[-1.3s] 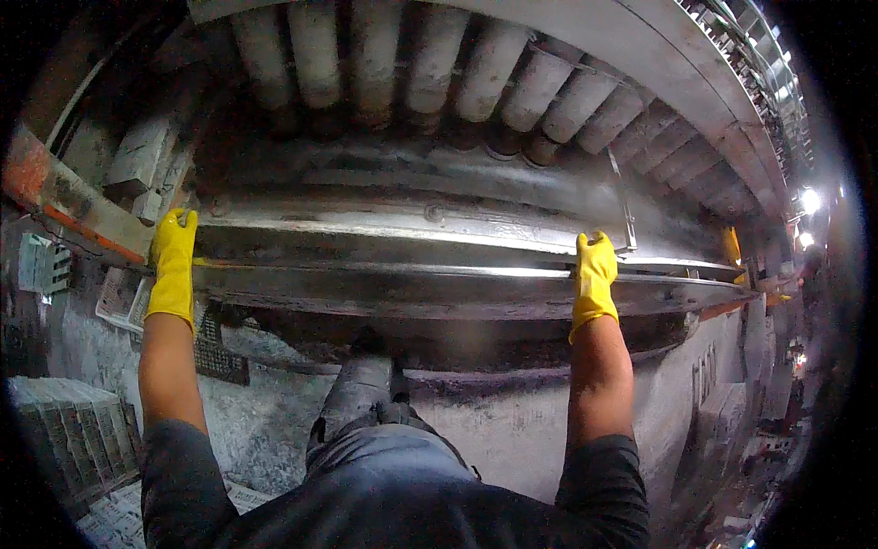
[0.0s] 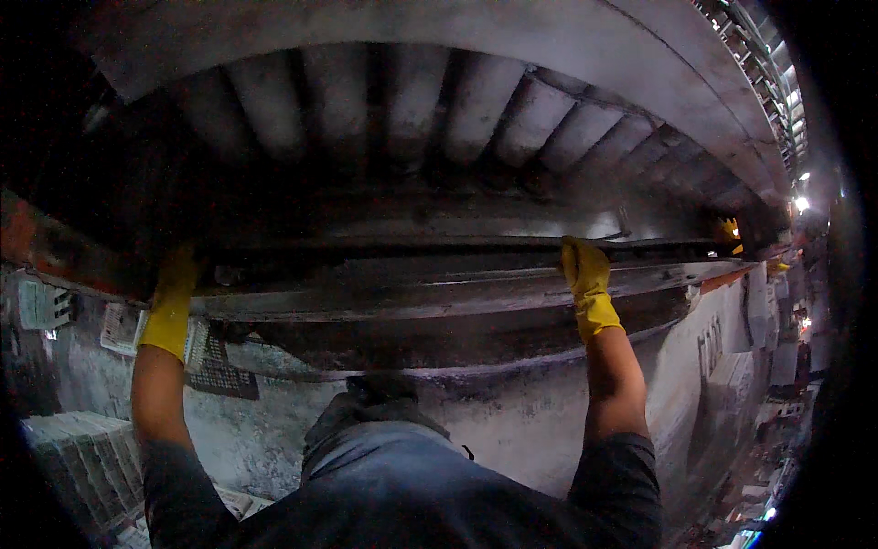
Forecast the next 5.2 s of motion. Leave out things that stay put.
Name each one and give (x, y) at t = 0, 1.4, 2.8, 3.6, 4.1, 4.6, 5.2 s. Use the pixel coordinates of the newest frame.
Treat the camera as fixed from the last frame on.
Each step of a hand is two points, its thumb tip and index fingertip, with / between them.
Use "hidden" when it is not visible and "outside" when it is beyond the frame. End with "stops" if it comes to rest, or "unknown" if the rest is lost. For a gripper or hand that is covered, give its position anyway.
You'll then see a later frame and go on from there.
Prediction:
long metal sliding tray with a pale rim: (398, 236) (451, 263) (451, 263) (451, 263) (451, 263) (451, 263) (389, 266)
left hand: (205, 257)/(199, 238) (382, 180)/(376, 175) (402, 187)/(393, 157) (365, 183)/(353, 157) (371, 191)/(353, 165) (359, 232)/(356, 199) (194, 285)/(190, 276)
right hand: (566, 246)/(567, 240) (570, 290)/(573, 274) (572, 287)/(574, 276) (573, 284)/(574, 273) (572, 285)/(575, 272) (571, 275)/(574, 264) (565, 255)/(566, 250)

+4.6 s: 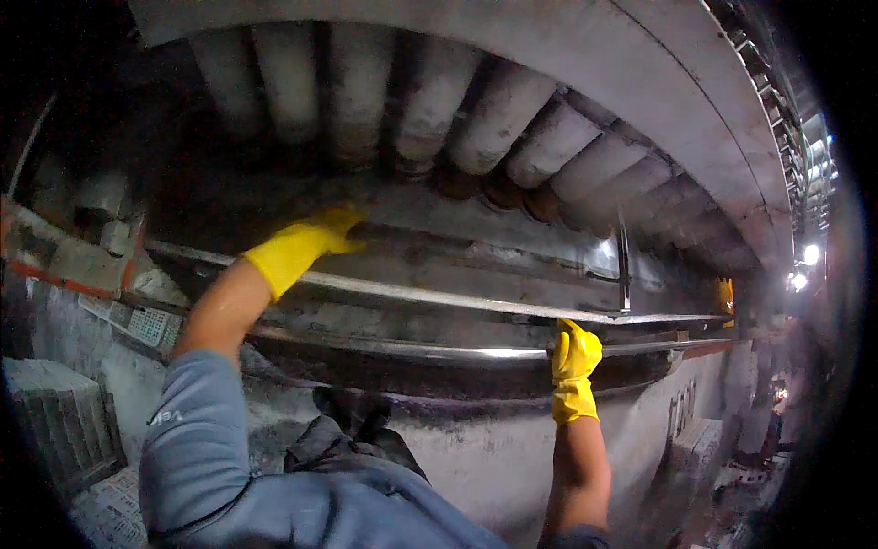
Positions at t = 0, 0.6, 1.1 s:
long metal sliding tray with a pale rim: (432, 298) (386, 291) (337, 257)
left hand: (361, 248)/(364, 213) (187, 267)/(185, 256) (184, 246)/(183, 225)
right hand: (559, 332)/(564, 321) (558, 312)/(560, 307) (499, 288)/(510, 278)

